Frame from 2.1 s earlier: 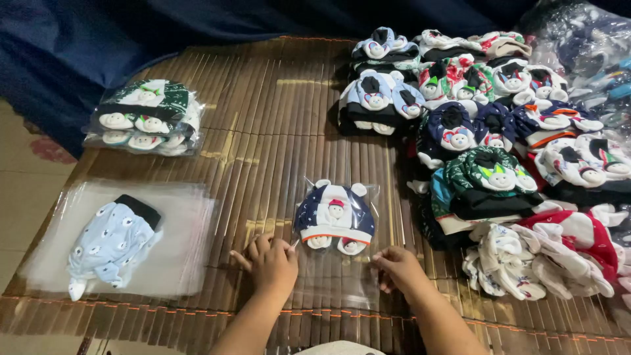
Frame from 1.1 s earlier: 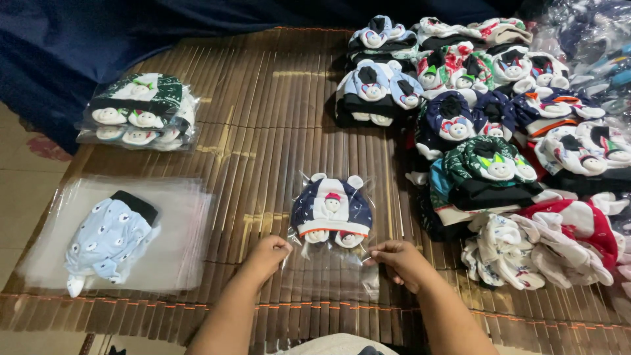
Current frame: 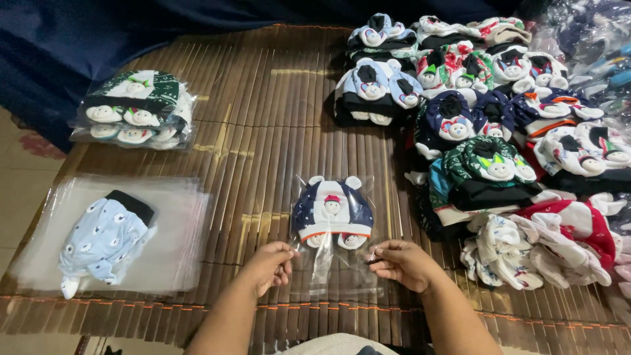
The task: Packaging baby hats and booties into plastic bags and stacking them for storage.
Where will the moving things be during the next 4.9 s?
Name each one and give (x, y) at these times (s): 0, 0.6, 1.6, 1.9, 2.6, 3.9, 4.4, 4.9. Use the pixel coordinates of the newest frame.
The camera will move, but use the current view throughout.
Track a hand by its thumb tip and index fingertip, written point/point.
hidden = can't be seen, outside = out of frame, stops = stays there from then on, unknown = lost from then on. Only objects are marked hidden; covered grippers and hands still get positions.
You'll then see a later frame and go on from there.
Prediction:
left hand: (288, 255)/(296, 255) (288, 245)/(292, 245) (290, 253)/(291, 250) (294, 253)/(294, 246) (288, 246)/(284, 246) (292, 203)/(286, 204) (334, 213)/(338, 187) (334, 212)/(337, 187)
right hand: (382, 250)/(376, 251) (386, 246)/(379, 247) (378, 255)/(377, 250) (376, 248)/(380, 246) (378, 246)/(383, 248) (379, 209)/(385, 213) (336, 210)/(340, 187) (335, 210)/(341, 187)

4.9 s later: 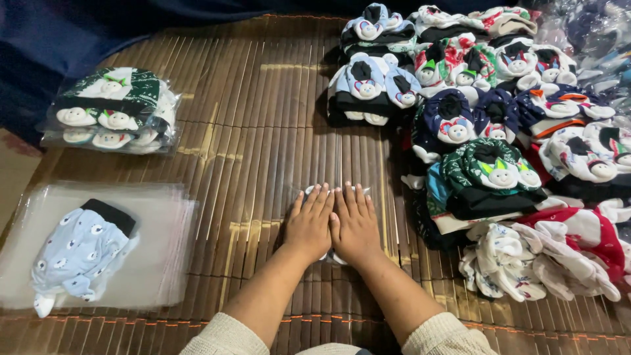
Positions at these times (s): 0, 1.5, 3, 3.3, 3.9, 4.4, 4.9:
left hand: (330, 218)/(333, 192) (331, 213)/(331, 191) (328, 214)/(315, 183) (330, 215)/(328, 187) (328, 217)/(329, 189) (327, 216)/(328, 189) (303, 202)/(304, 184)
right hand: (332, 216)/(338, 191) (332, 212)/(338, 192) (336, 205)/(343, 184) (335, 209)/(335, 187) (335, 211)/(334, 190) (334, 211)/(334, 191) (353, 201)/(349, 180)

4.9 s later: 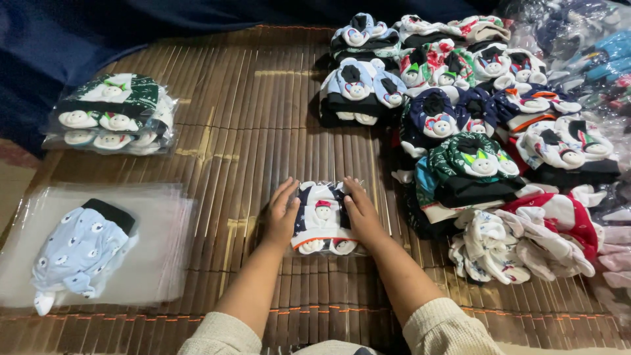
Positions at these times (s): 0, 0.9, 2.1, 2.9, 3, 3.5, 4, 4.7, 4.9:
bagged navy hat and booties set: (324, 218) (323, 221) (319, 233) (323, 245) stops
stack of bagged hat sets with green hat on top: (113, 113) (113, 113) (113, 113) (113, 113) (113, 113) (123, 121) (134, 107) (149, 69) (152, 66)
left hand: (298, 199)/(299, 182) (213, 244)/(194, 217) (259, 254)/(298, 264) (242, 220)/(237, 198) (166, 176)/(183, 177) (65, 127)/(107, 138) (105, 109)/(118, 120) (131, 83)/(145, 87) (135, 84)/(147, 89)
right hand: (346, 198)/(342, 178) (331, 227)/(325, 205) (322, 273)/(317, 239) (322, 287)/(311, 256) (322, 290)/(311, 258) (326, 276)/(315, 263) (326, 274)/(314, 263) (321, 273)/(313, 260) (321, 274)/(315, 261)

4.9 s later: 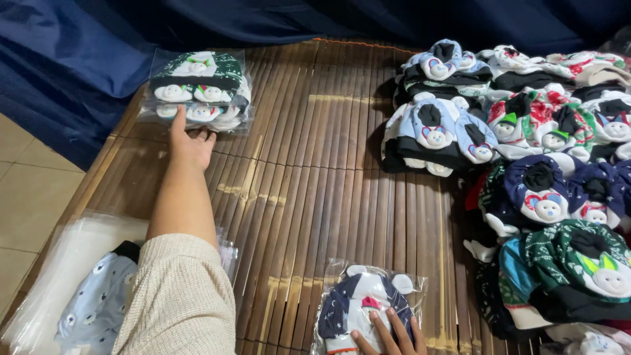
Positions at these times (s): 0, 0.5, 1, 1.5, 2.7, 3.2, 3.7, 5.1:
bagged navy hat and booties set: (367, 311) (367, 311) (355, 312) (319, 278) (194, 170) (191, 180) stops
left hand: (178, 108)/(190, 109) (240, 177)/(254, 192) (301, 326)/(334, 345) (294, 288)/(291, 271) (231, 172)/(199, 156) (308, 210)/(290, 179) (367, 266)/(352, 234) (369, 266)/(354, 233)
right hand: (361, 342)/(356, 329) outside/(355, 334) outside/(357, 333) (384, 348)/(392, 300) (379, 329)/(391, 291) (381, 329)/(393, 291) (417, 243)/(423, 218) (451, 160)/(439, 132)

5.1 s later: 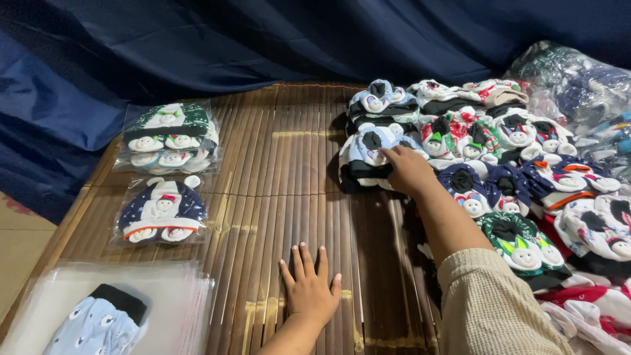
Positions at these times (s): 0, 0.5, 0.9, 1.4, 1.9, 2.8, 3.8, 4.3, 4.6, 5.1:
light blue baby hat with white ears: (375, 154) (377, 145) (386, 122) (372, 151) (346, 260) (337, 301) (339, 298) (341, 303) (341, 301) (343, 291)
light blue baby bootie: (374, 146) (373, 138) (385, 115) (366, 182) (341, 274) (327, 340) (281, 320) (285, 341) stops
light blue baby bootie: (412, 151) hidden hidden hidden (379, 265) (369, 315) (406, 282) (412, 289) stops
left hand: (337, 276)/(320, 247) (337, 277)/(319, 248) (337, 277)/(319, 247) (336, 277)/(318, 248) (321, 271)/(313, 249) (345, 343)/(346, 300) (283, 319)/(295, 291) (315, 343)/(310, 310) (306, 330)/(313, 310) (302, 300)/(307, 301)
right hand: (395, 173)/(382, 151) (391, 161)/(385, 142) (405, 136)/(404, 113) (380, 160)/(373, 140) (346, 289)/(342, 260) (360, 340)/(358, 303) (400, 318)/(397, 276) (374, 338)/(367, 309) (379, 336)/(369, 314) (393, 311)/(377, 294)

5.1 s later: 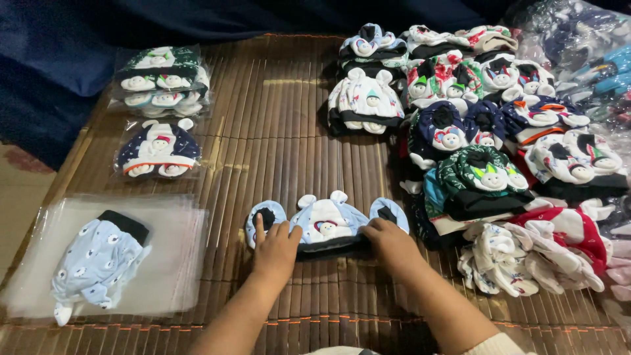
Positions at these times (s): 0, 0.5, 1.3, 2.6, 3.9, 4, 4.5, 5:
light blue baby hat with white ears: (327, 227) (329, 203) (322, 221) (331, 220) (327, 218) stops
light blue baby bootie: (388, 218) (387, 219) (384, 221) (330, 248) (346, 250) stops
left hand: (290, 235)/(294, 235) (296, 201)/(298, 200) (320, 243)/(330, 228) (314, 228)/(322, 221) (312, 250)/(314, 243) (307, 252)/(310, 243) (302, 242)/(302, 244) (303, 244)/(304, 248)
right hand: (372, 245)/(358, 231) (373, 220)/(356, 204) (388, 251)/(379, 221) (335, 278)/(326, 259) (355, 263)/(354, 242) (366, 255)/(364, 237) (371, 247)/(372, 235) (359, 251)/(364, 241)

